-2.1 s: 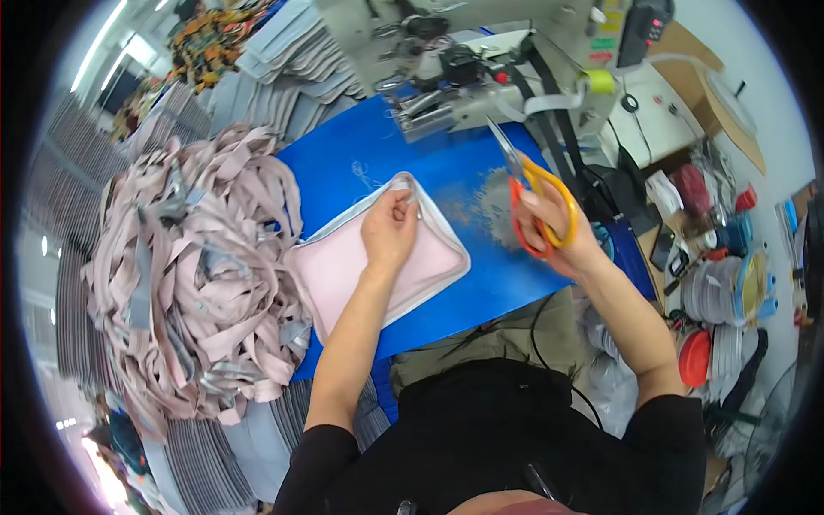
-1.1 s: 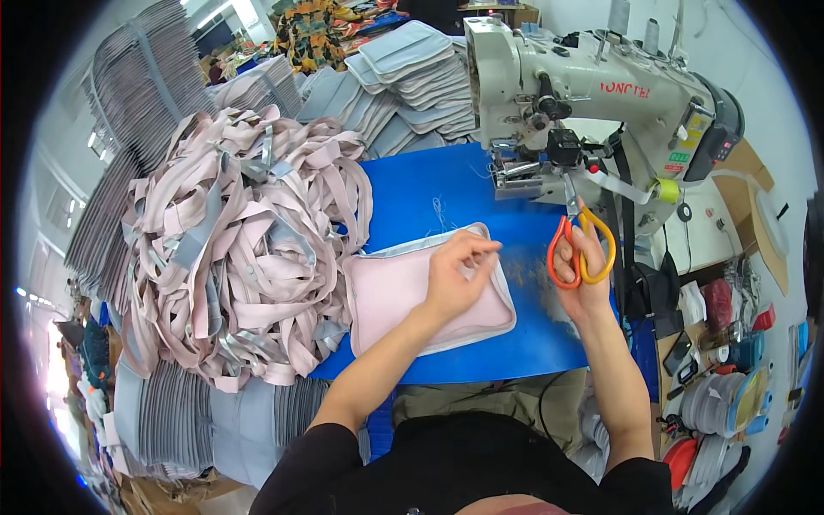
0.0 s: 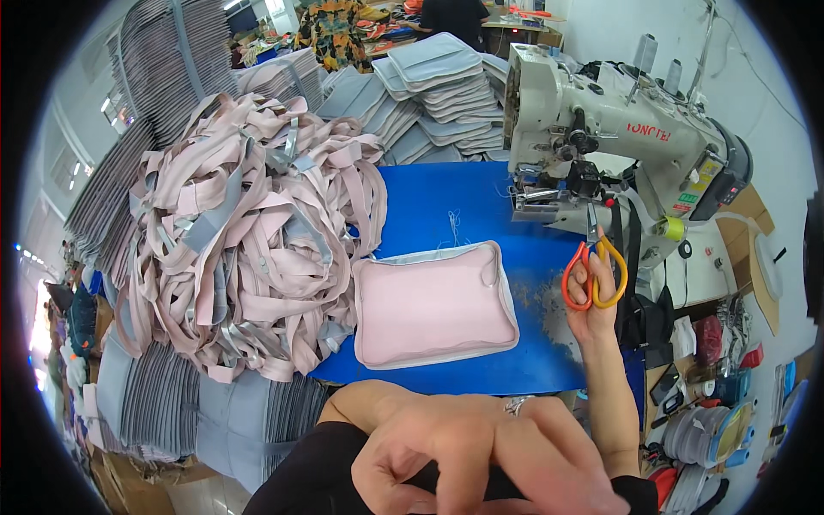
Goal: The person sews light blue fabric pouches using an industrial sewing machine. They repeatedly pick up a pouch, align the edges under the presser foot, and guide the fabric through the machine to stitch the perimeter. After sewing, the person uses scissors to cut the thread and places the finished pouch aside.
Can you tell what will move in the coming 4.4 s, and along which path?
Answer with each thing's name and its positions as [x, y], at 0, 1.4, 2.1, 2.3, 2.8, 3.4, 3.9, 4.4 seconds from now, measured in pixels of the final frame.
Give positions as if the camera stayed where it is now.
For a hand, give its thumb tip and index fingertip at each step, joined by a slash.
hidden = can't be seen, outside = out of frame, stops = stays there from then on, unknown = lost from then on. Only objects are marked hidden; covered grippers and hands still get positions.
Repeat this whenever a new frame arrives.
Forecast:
scissors with red and yellow handles: [594, 257] [567, 266] [556, 268] [556, 267] [552, 267] [521, 265] [549, 309] [563, 296]
left hand: [415, 509]/outside [515, 206]/[497, 179] [509, 204]/[498, 191] [522, 208]/[510, 195] [520, 201]/[514, 199] [515, 200]/[510, 194] [517, 198]/[510, 194] [500, 197]/[496, 191]
right hand: [596, 256]/[594, 228] [569, 265]/[557, 236] [560, 265]/[550, 237] [557, 265]/[548, 237] [554, 270]/[541, 241] [506, 271]/[524, 236] [548, 327]/[552, 294] [606, 204]/[609, 209]

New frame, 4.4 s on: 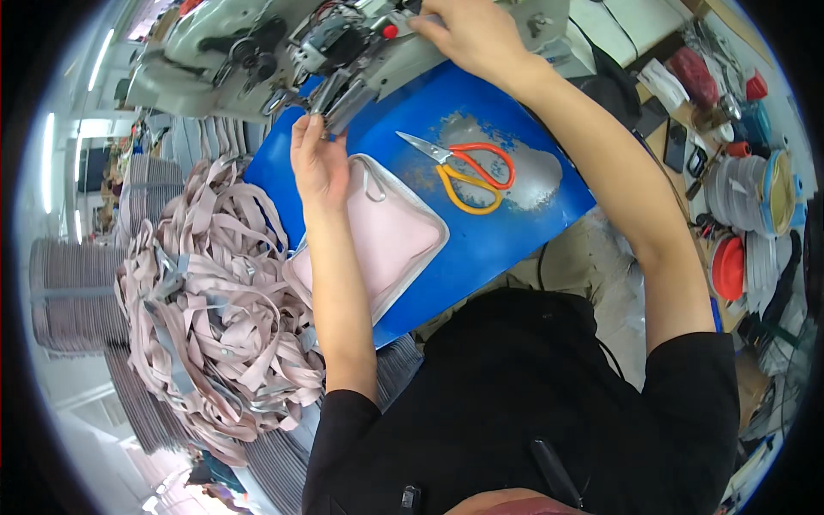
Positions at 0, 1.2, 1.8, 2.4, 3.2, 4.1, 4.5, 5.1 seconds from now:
pink fabric pouch shell: [373, 238] [373, 238] [412, 264] [423, 248] [401, 243] [401, 243] [401, 243] [396, 286]
light blue fabric panel: hidden hidden hidden hidden outside [411, 320] [405, 282] [367, 319]
left hand: [316, 119]/[309, 117] [319, 115]/[320, 106] [438, 272]/[418, 238] [259, 409]/[246, 403] outside [339, 281]/[347, 294] [321, 254]/[318, 252] [302, 307]/[296, 304]
right hand: [419, 24]/[436, 21] [451, 23]/[460, 10] [418, 197]/[391, 176] [373, 190]/[392, 177] [312, 262]/[323, 262] [405, 258]/[435, 235] [381, 219]/[382, 207] [397, 240]/[392, 229]

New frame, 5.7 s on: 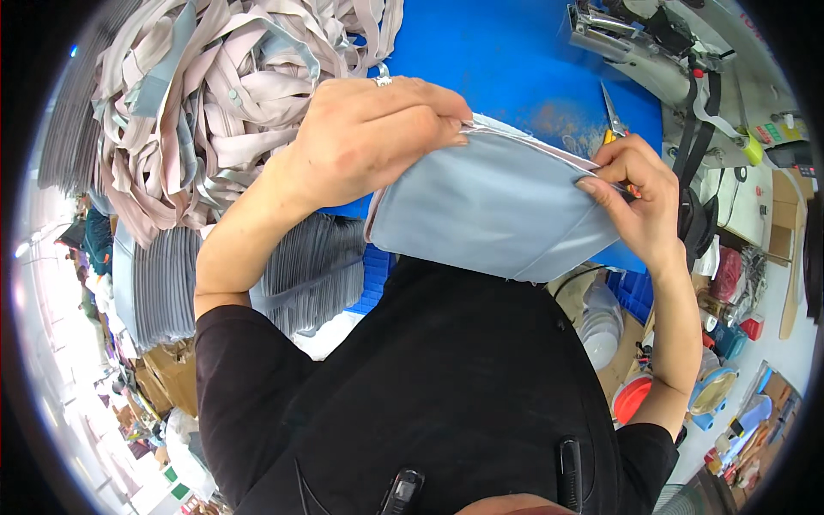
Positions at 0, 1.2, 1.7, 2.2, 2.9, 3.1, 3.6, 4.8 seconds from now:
pink fabric pouch shell: [489, 193] hidden hidden hidden [541, 110] [541, 92] [532, 51] [491, 44]
light blue fabric panel: [489, 206] [510, 74] [515, 65] [536, 31] [529, 24] [529, 4] [525, 6] outside
left hand: [446, 137]/[435, 131] outside outside [571, 89]/[577, 65] [575, 80]/[589, 79] [570, 59]/[587, 59] [553, 80]/[565, 41] [531, 75]/[528, 73]
right hand: [583, 185]/[605, 182] [590, 61]/[576, 61] [593, 44]/[577, 44] [590, 63]/[587, 49] [590, 73]/[574, 55] [593, 57]/[577, 40] [578, 25]/[568, 31] [576, 25]/[560, 33]

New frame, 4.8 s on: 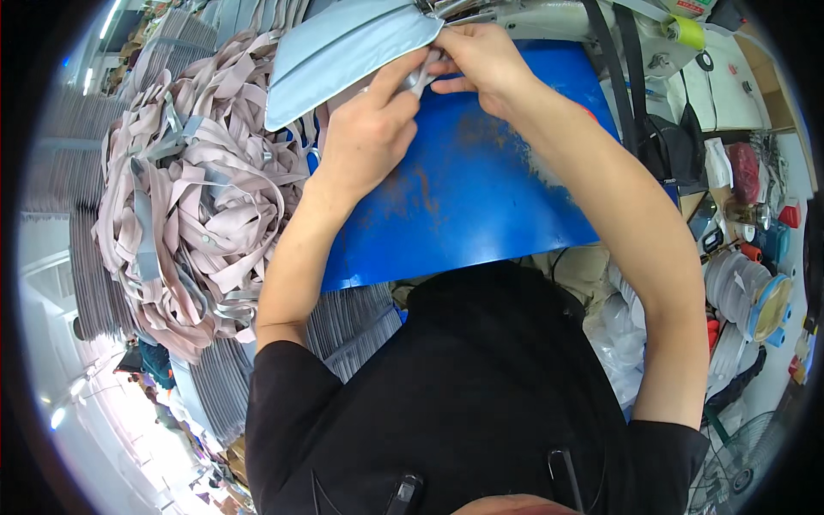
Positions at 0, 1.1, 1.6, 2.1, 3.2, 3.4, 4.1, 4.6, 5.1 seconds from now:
pink fabric pouch shell: [376, 93] [393, 102] [384, 106] [379, 106] [457, 132] [453, 109] [420, 88] [398, 76] [387, 120]
light blue fabric panel: [348, 54] [338, 49] [376, 34] [396, 29] [350, 93] [366, 80] [356, 73] [356, 49] [396, 15]
left hand: [409, 110]/[401, 113] [367, 21]/[362, 14] [332, 74]/[390, 35] [333, 52]/[391, 27] [441, 54]/[437, 29] [432, 105]/[432, 75] [437, 72]/[447, 60] [403, 100]/[395, 61] [394, 64]/[435, 11]
right hand: [425, 31]/[423, 46] [425, 62]/[422, 45] [431, 63]/[425, 42] [433, 53]/[427, 41] [439, 54]/[435, 38] [452, 97]/[447, 60] [446, 62]/[432, 58] [425, 36]/[427, 35] [435, 65]/[429, 47]

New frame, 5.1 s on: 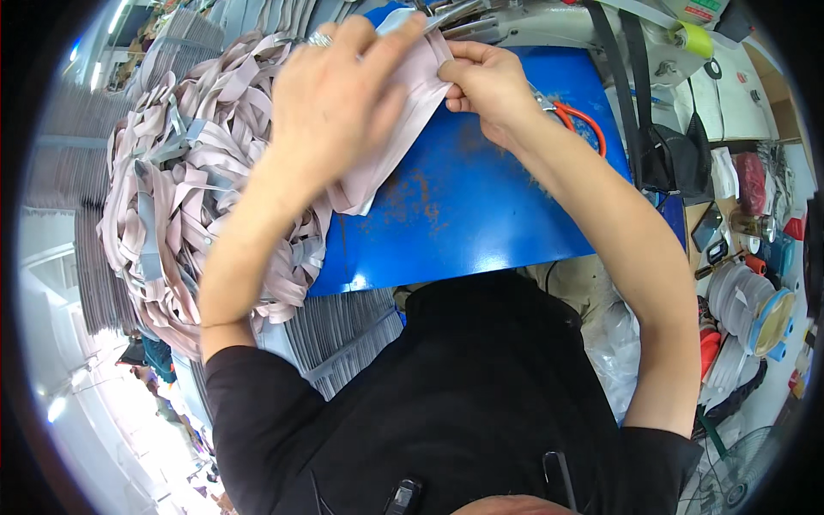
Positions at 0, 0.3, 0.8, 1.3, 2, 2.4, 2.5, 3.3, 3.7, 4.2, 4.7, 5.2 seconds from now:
pink fabric pouch shell: [386, 129] [374, 129] [369, 138] [487, 175] hidden hidden hidden [370, 106] [373, 86] [433, 176] [468, 126] [436, 114]
light blue fabric panel: [397, 23] [401, 38] [404, 27] [385, 133] [390, 126] [356, 72] [351, 64] [381, 40] [335, 37] [325, 100] [379, 96] [336, 79]
left hand: [392, 74]/[433, 21] [350, 67]/[391, 42] [375, 61]/[391, 39] [452, 75]/[447, 50] [482, 178]/[493, 157] [433, 102]/[454, 83] [427, 90]/[448, 73] [336, 71]/[403, 47] [359, 61]/[366, 46] [429, 76]/[425, 62] [444, 135]/[455, 100] [427, 71]/[444, 55]
right hand: [437, 72]/[432, 54] [444, 71]/[436, 57] [433, 48]/[432, 46] [456, 76]/[449, 63] [490, 149]/[474, 133] [450, 79]/[438, 69] [444, 68]/[434, 58] [443, 71]/[440, 53] [429, 48]/[431, 46] [439, 51]/[437, 46] [470, 123]/[466, 101] [441, 64]/[431, 58]

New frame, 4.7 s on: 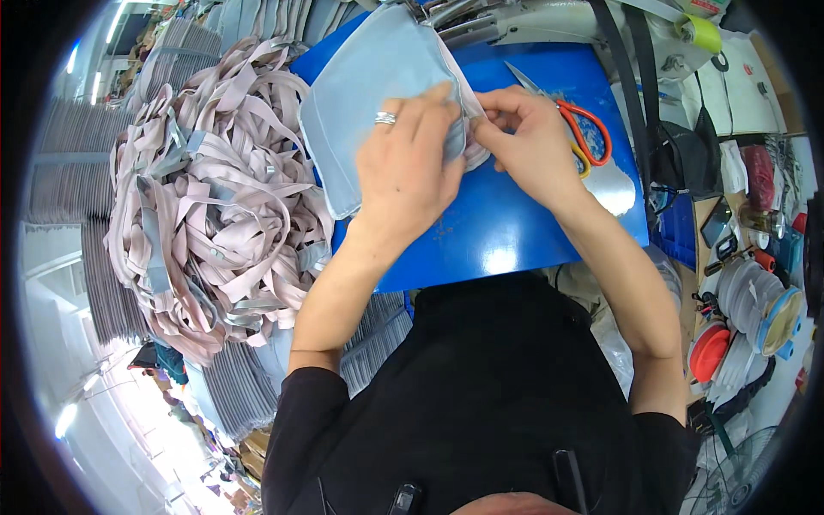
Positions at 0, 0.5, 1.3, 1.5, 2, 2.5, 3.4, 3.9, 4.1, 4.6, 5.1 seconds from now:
pink fabric pouch shell: [470, 131] [436, 119] [381, 103] [392, 90] hidden hidden hidden hidden hidden hidden hidden
light blue fabric panel: [376, 103] [331, 87] [338, 63] [308, 74] [297, 114] [357, 152] [403, 146] [385, 127] [383, 125] [383, 126] [367, 106]
left hand: [445, 141]/[455, 105] [424, 74]/[441, 58] [378, 83]/[420, 51] [378, 76]/[416, 48] [398, 57]/[414, 37] [436, 64]/[432, 53] [325, 162]/[317, 141] [299, 131]/[300, 113] [298, 128]/[298, 109] [327, 180]/[313, 152] [300, 151]/[293, 127]
right hand: [472, 128]/[467, 104] [439, 66]/[429, 60] [438, 71]/[436, 54] [433, 61]/[432, 51] [429, 49]/[431, 48] [437, 50]/[433, 48] [467, 87]/[446, 78] [536, 18]/[516, 22] outside/[540, 13] [469, 117]/[467, 98] [467, 82]/[445, 68]

